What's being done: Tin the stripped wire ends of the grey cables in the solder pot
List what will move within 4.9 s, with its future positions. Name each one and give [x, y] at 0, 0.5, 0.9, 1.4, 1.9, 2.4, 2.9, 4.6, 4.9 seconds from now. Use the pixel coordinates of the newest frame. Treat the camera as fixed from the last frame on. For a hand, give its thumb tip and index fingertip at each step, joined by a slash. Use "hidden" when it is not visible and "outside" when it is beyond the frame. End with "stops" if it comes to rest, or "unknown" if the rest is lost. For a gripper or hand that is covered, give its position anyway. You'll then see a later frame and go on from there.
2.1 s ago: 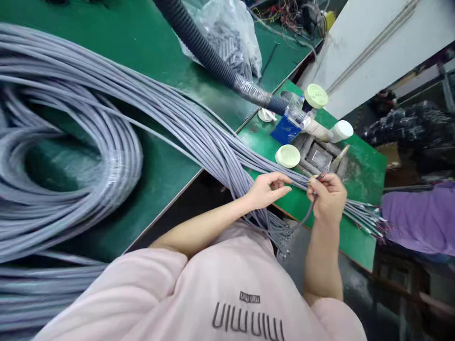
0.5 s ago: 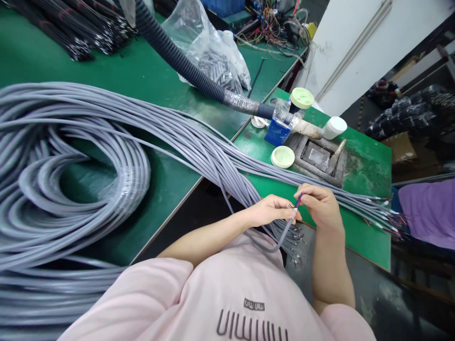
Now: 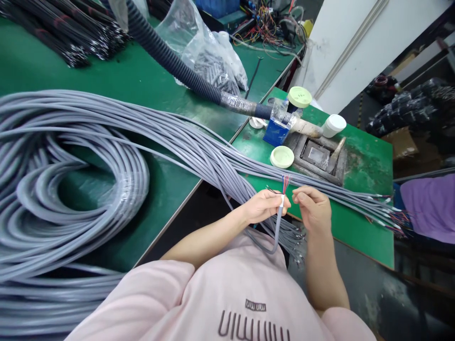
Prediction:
grey cable with stripped wire ends: [277, 232] [281, 232] [283, 228] [280, 229] [282, 227] [279, 225] [281, 223] [364, 242] [381, 229]
left hand: [281, 200]/[286, 208] [289, 207]/[293, 213] [290, 206]/[292, 210] [285, 202]/[290, 207] [289, 205]/[292, 209] [282, 197]/[288, 200] [286, 198]/[290, 200] [280, 283]/[301, 281] [296, 241]/[305, 239]
right hand: [296, 194]/[294, 192] [292, 187]/[294, 188] [301, 187]/[303, 197] [295, 190]/[295, 190] [290, 191]/[291, 191] [292, 190]/[293, 187] [292, 190]/[292, 188] [390, 167]/[380, 155] [374, 144]/[359, 143]

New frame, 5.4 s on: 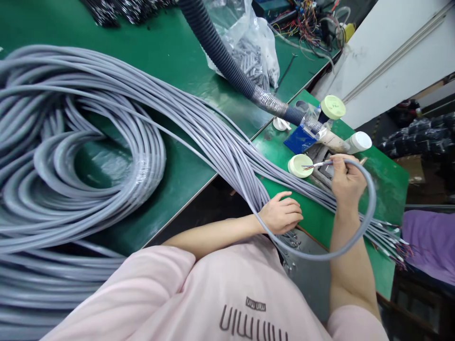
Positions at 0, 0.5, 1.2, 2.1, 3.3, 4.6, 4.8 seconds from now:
grey cable with stripped wire ends: [348, 246] [339, 235] [361, 233] [353, 220] [308, 237] [304, 237] [303, 236]
left hand: [296, 223]/[305, 223] [296, 224]/[303, 222] [297, 224]/[302, 221] [298, 227]/[302, 225] [315, 231]/[311, 232] [310, 224]/[308, 219] [306, 210]/[303, 209]
right hand: [339, 158]/[331, 158] [323, 154]/[319, 156] [379, 164]/[372, 165] [368, 157]/[364, 159] [304, 242]/[304, 240] [300, 242]/[300, 241] [299, 242]/[299, 242]

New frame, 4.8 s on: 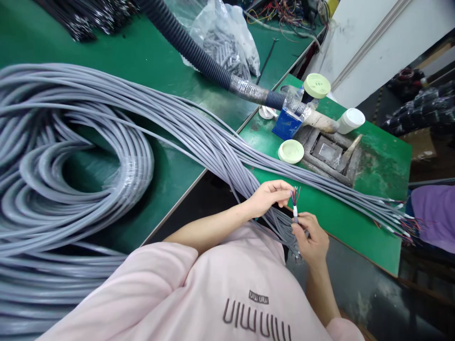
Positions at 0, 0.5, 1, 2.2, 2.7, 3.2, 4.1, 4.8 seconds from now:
right hand: [294, 226]/[294, 227] [293, 224]/[293, 226] [293, 224]/[291, 227] [298, 196]/[292, 193] [294, 195]/[293, 189] [287, 199]/[291, 184] [285, 200]/[290, 183] [293, 195]/[293, 189]

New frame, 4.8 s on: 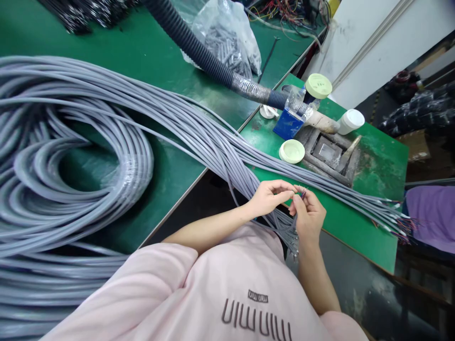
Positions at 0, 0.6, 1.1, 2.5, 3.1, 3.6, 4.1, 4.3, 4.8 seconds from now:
grey cable with stripped wire ends: [294, 222] [292, 223] [292, 222] [326, 218] [340, 223] hidden hidden hidden hidden
grey cable with stripped wire ends: hidden hidden hidden hidden hidden hidden [336, 222] [340, 226] [294, 247]
left hand: [296, 193]/[296, 193] [295, 191]/[290, 191] [293, 192]/[290, 191] [287, 191]/[289, 191] [288, 191]/[289, 190] [300, 184]/[301, 180] [296, 209]/[294, 208] [302, 213]/[302, 205] [309, 217]/[304, 218]
right hand: [295, 195]/[294, 189] [294, 194]/[293, 198] [294, 194]/[293, 196] [334, 155]/[335, 155] [356, 164]/[359, 171] unknown

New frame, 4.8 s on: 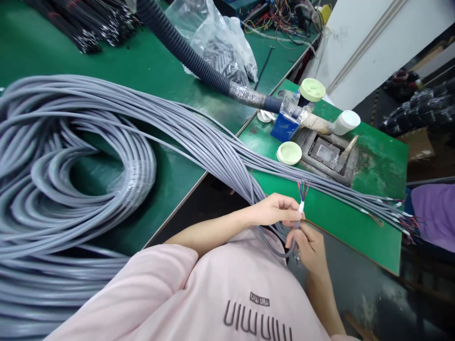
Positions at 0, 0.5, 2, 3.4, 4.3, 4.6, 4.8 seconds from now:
grey cable with stripped wire ends: [292, 246] [293, 246] [287, 213] [290, 240] [295, 225] [306, 218] [316, 211]
left hand: [305, 216]/[302, 218] [296, 201]/[293, 197] [289, 187]/[289, 185] [304, 208]/[302, 209] [294, 190]/[288, 193] [295, 185]/[292, 187] [289, 187]/[289, 187]
right hand: [294, 231]/[285, 237] [292, 221]/[283, 222] [282, 214]/[278, 217] [308, 205]/[303, 205] [298, 191]/[297, 194] [300, 170]/[301, 176] [301, 153]/[304, 159]

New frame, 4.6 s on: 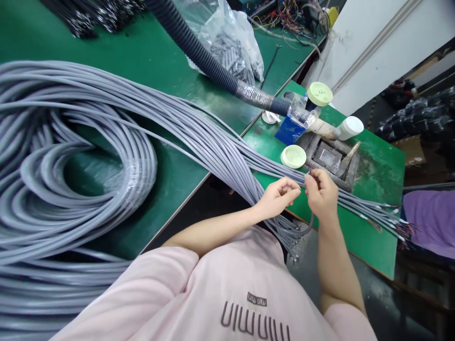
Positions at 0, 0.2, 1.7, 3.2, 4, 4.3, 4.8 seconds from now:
grey cable with stripped wire ends: [311, 224] [320, 216] [334, 214] [325, 223] [310, 218] [302, 232] [297, 244]
left hand: [301, 191]/[297, 192] [294, 192]/[293, 192] [287, 184]/[287, 184] [307, 185]/[304, 186] [311, 193]/[315, 188] [313, 209]/[316, 211] [313, 224]/[316, 227]
right hand: [306, 176]/[306, 181] [307, 158]/[309, 164] [339, 158]/[342, 164] [340, 176]/[338, 179] [314, 212]/[306, 210] [318, 212]/[317, 213] [319, 201]/[317, 195]

